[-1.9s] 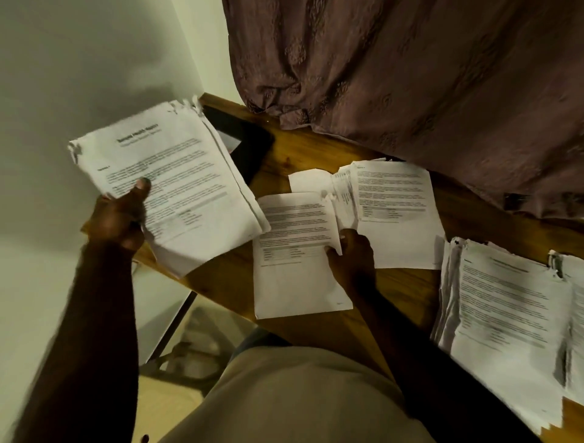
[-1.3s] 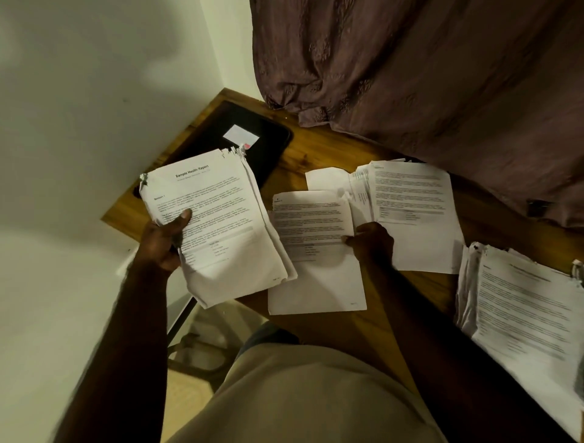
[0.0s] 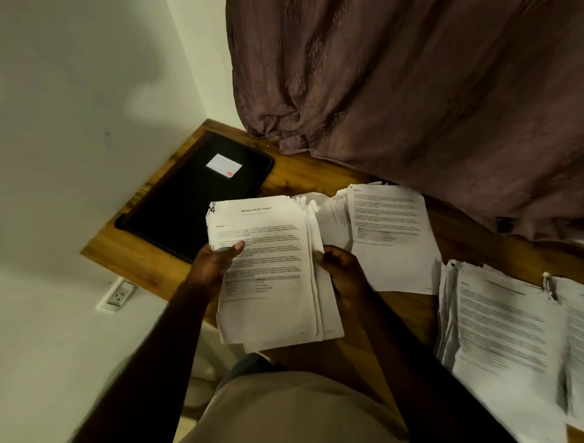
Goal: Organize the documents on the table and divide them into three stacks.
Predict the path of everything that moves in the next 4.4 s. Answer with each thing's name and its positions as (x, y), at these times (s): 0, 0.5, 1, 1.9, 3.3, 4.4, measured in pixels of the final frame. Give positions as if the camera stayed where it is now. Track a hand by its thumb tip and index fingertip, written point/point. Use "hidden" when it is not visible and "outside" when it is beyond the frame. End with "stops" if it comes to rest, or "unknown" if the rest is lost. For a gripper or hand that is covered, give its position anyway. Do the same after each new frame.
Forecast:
stack of papers titled Sample Health Report: (269, 271) (268, 263) (269, 263) (244, 250) (197, 248) (221, 273)
printed paper sheet: (394, 237) (394, 237) (393, 236) (326, 245) (297, 259) (297, 259)
left hand: (243, 249)/(243, 237) (246, 239)/(240, 218) (244, 244)/(245, 232) (211, 232)/(217, 218) (162, 234)/(165, 221) (201, 274)/(207, 262)
right hand: (316, 254)/(312, 250) (348, 236)/(362, 224) (352, 245)/(359, 239) (308, 258)/(309, 265) (237, 272)/(237, 248) (263, 289)/(256, 269)

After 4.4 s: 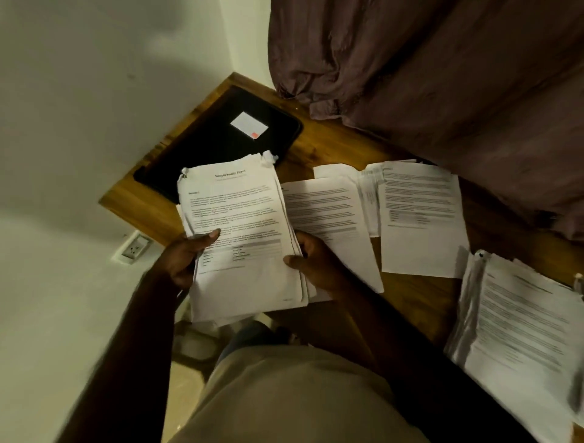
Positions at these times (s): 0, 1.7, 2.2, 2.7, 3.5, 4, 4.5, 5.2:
stack of papers titled Sample Health Report: (242, 237) (258, 223) (243, 224) (251, 219) (269, 200) (274, 191) (296, 176) (345, 172)
printed paper sheet: (422, 219) (394, 230) (403, 255) stops
torn, creased printed sheet: (362, 190) (362, 190) (401, 182) (397, 182) (461, 137) (474, 134) (460, 192) (383, 282)
left hand: (221, 236)/(227, 225) (237, 221)/(244, 206) (225, 222)/(229, 205) (228, 217)/(232, 201) (243, 196)/(247, 173) (249, 189)/(257, 163) (268, 172)/(267, 154) (319, 165)/(308, 140)
right hand: (284, 258)/(278, 237) (337, 245)/(344, 250) (395, 209)/(417, 205) (419, 205)/(430, 195) (521, 97)/(521, 97) (543, 96)/(542, 94) (516, 125)/(510, 138) (384, 155)/(386, 140)

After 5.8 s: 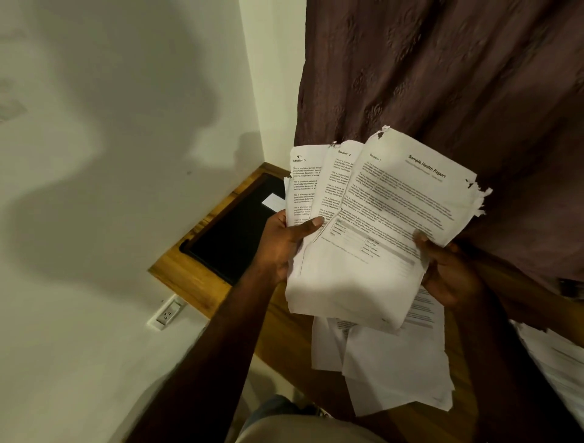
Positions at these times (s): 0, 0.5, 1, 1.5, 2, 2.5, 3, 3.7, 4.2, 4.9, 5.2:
stack of papers titled Sample Health Report: (374, 228) (376, 227) (380, 222) (389, 216) (429, 182) (458, 275) (425, 308) (420, 307) (431, 279) (361, 336) (361, 313)
printed paper sheet: (327, 345) (327, 345) (327, 345) (327, 345) (327, 345) (330, 306) (338, 297) (336, 226) (328, 232) hidden hidden
left hand: (322, 225)/(317, 210) (307, 205)/(276, 183) (305, 199)/(308, 181) (342, 201)/(343, 195) (367, 147)/(358, 127) (318, 290)/(311, 289) (332, 278)/(322, 275) (317, 201)/(306, 206) (297, 181)/(295, 185) (338, 300)/(332, 290) (346, 291)/(340, 274)
right hand: (416, 237)/(413, 213) (411, 237)/(411, 212) (419, 233)/(421, 207) (428, 227)/(428, 203) (464, 205)/(463, 184) (481, 294)/(479, 278) (451, 312)/(453, 297) (450, 314)/(450, 295) (452, 285)/(445, 266) (384, 324)/(387, 311) (381, 308)/(391, 292)

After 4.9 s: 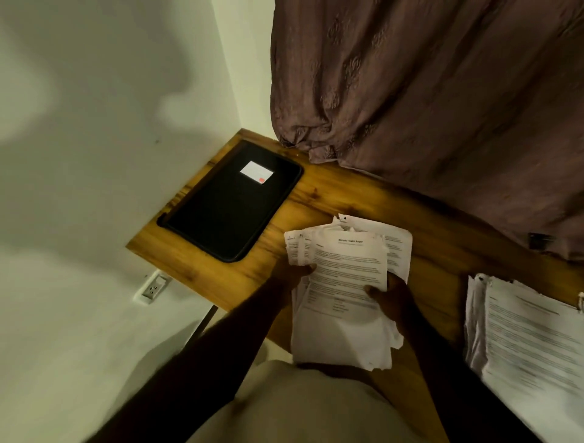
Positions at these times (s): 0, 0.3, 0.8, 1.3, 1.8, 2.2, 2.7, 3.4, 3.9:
stack of papers titled Sample Health Report: (342, 297) (341, 275) (355, 206) (340, 205) (258, 132) (249, 165) (264, 177) (274, 188) (298, 197)
torn, creased printed sheet: (392, 256) (392, 256) (392, 256) (392, 256) (392, 256) (371, 281) (371, 280) (405, 216) (404, 216)
left hand: (319, 265)/(313, 255) (326, 256)/(320, 239) (320, 208)/(321, 185) (316, 217)/(312, 201) (247, 142)/(238, 138) (238, 172)/(230, 167) (252, 181)/(249, 177) (253, 189)/(252, 165) (276, 195)/(280, 174)
right hand: (364, 284)/(367, 272) (360, 269)/(370, 254) (383, 225)/(397, 191) (361, 217)/(368, 199) (394, 190)/(400, 191) (386, 268)/(414, 258) (394, 270)/(401, 264) (439, 218)/(437, 204) (421, 216)/(418, 203)

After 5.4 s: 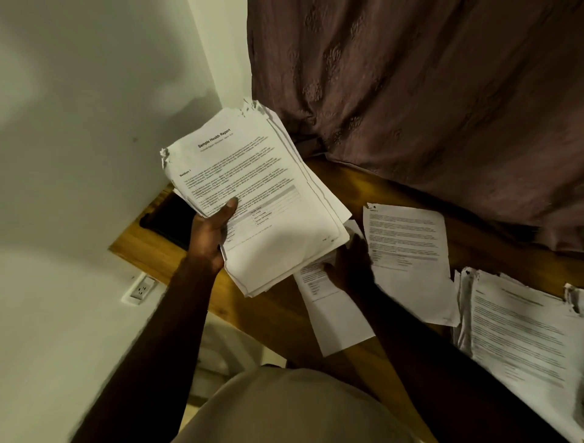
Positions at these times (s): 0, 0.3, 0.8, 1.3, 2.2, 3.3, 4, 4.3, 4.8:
stack of papers titled Sample Health Report: (255, 196) (259, 201) (279, 217) (314, 222) (307, 224) (377, 259) (397, 262) (385, 268) (376, 269)
printed paper sheet: (333, 297) (334, 296) (359, 242) hidden hidden hidden hidden hidden hidden
torn, creased printed sheet: (411, 263) (411, 263) (411, 263) (411, 263) (411, 263) (411, 263) (411, 263) (443, 295) hidden
left hand: (240, 207)/(236, 189) (243, 208)/(238, 190) (260, 213)/(261, 189) (288, 219)/(291, 201) (298, 238)/(283, 222) (351, 252)/(354, 238) (377, 250)/(376, 235) (371, 249)/(370, 240) (360, 243)/(357, 233)
right hand: (319, 268)/(338, 236) (328, 259)/(359, 229) (342, 213)/(344, 198) (367, 200)/(358, 187) (345, 255)/(344, 246) (404, 253)/(415, 240) (417, 258)/(439, 244) (412, 252)/(432, 243) (405, 261)/(412, 248)

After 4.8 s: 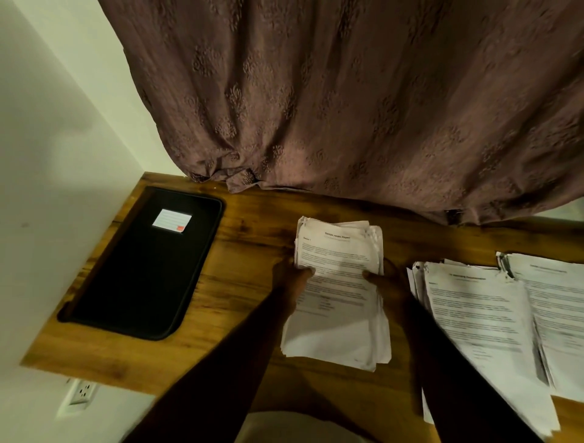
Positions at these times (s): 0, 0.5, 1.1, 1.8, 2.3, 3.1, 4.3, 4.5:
stack of papers titled Sample Health Report: (336, 290) (332, 261) (335, 227) (308, 228) (300, 233) (310, 228) (297, 251) (297, 266)
left hand: (314, 269)/(309, 258) (308, 252)/(285, 230) (306, 245)/(297, 222) (297, 247)/(294, 237) (287, 259)/(287, 247) (269, 250)/(264, 241) (251, 232)/(250, 231) (253, 246)/(255, 243)
right hand: (360, 274)/(363, 259) (356, 267)/(356, 252) (351, 248)/(355, 241) (342, 253)/(344, 239) (339, 259)/(345, 240) (343, 244)/(356, 234) (334, 276)/(333, 259) (356, 275)/(353, 254)

